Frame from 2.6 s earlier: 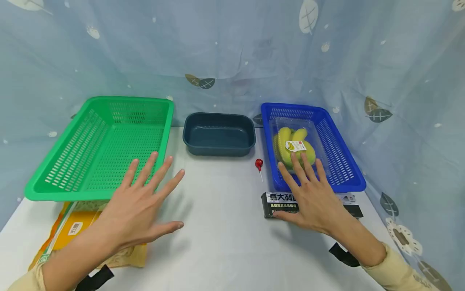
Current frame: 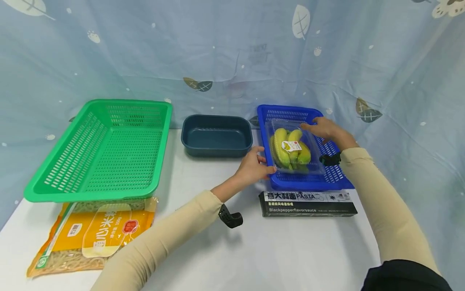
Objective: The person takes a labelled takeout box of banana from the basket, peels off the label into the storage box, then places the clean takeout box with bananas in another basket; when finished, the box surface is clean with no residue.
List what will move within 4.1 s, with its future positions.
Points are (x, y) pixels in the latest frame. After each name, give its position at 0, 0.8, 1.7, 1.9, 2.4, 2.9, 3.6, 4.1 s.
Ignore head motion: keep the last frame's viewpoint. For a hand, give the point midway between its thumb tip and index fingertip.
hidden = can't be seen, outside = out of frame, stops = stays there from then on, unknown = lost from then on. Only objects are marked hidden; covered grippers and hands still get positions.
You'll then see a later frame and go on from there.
clear plastic box of bananas: (292, 148) (291, 148) (307, 132) (308, 127) (300, 123) (283, 123) (271, 136) (256, 139)
white banana sticker label: (291, 146) (291, 147) (305, 129) (307, 125) (298, 118) (283, 118) (263, 127) (248, 124)
left hand: (269, 159) (270, 159) (261, 148) (263, 147) (268, 136) (260, 128) (236, 131) (214, 127)
right hand: (307, 121) (305, 126) (335, 104) (341, 100) (336, 96) (322, 100) (309, 108) (297, 126)

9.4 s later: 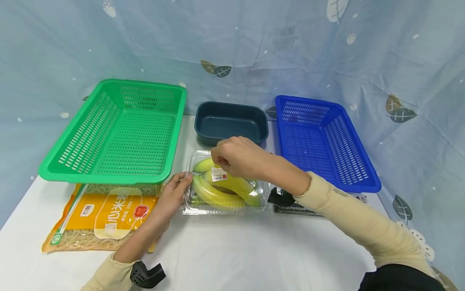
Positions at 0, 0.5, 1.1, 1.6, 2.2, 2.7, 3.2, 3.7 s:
white banana sticker label: (219, 172) (222, 176) (243, 190) (252, 173) (254, 138) (250, 128) (246, 123) (242, 125)
left hand: (188, 176) (187, 177) (186, 193) (182, 172) (190, 126) (195, 113) (199, 111) (203, 112)
right hand: (220, 164) (226, 175) (250, 190) (257, 171) (256, 133) (250, 120) (246, 116) (238, 117)

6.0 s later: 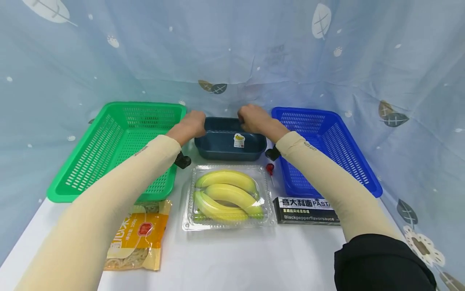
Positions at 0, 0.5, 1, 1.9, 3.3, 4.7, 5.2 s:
clear plastic box of bananas: (227, 196) (227, 196) (227, 196) (227, 196) (228, 197) (241, 198) (240, 178)
left hand: (201, 132) (203, 133) (205, 140) (199, 185) (190, 183) (202, 194) (191, 181)
right hand: (240, 124) (244, 132) (255, 145) (271, 193) (266, 201) (290, 189) (290, 165)

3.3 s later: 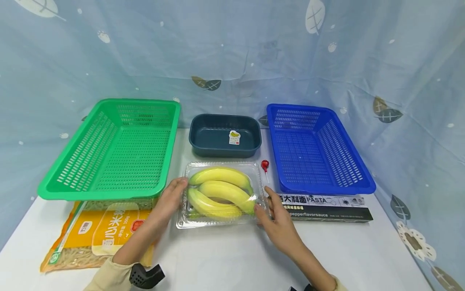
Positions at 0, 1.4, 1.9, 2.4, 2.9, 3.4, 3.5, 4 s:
clear plastic box of bananas: (221, 193) (233, 194) (231, 174) (211, 159) (179, 140) (142, 130) (136, 128) (120, 127)
left hand: (184, 180) (194, 191) (182, 178) (161, 166) (126, 156) (92, 152) (85, 153) (74, 151)
right hand: (259, 197) (282, 185) (281, 161) (262, 137) (227, 111) (190, 95) (183, 93) (163, 90)

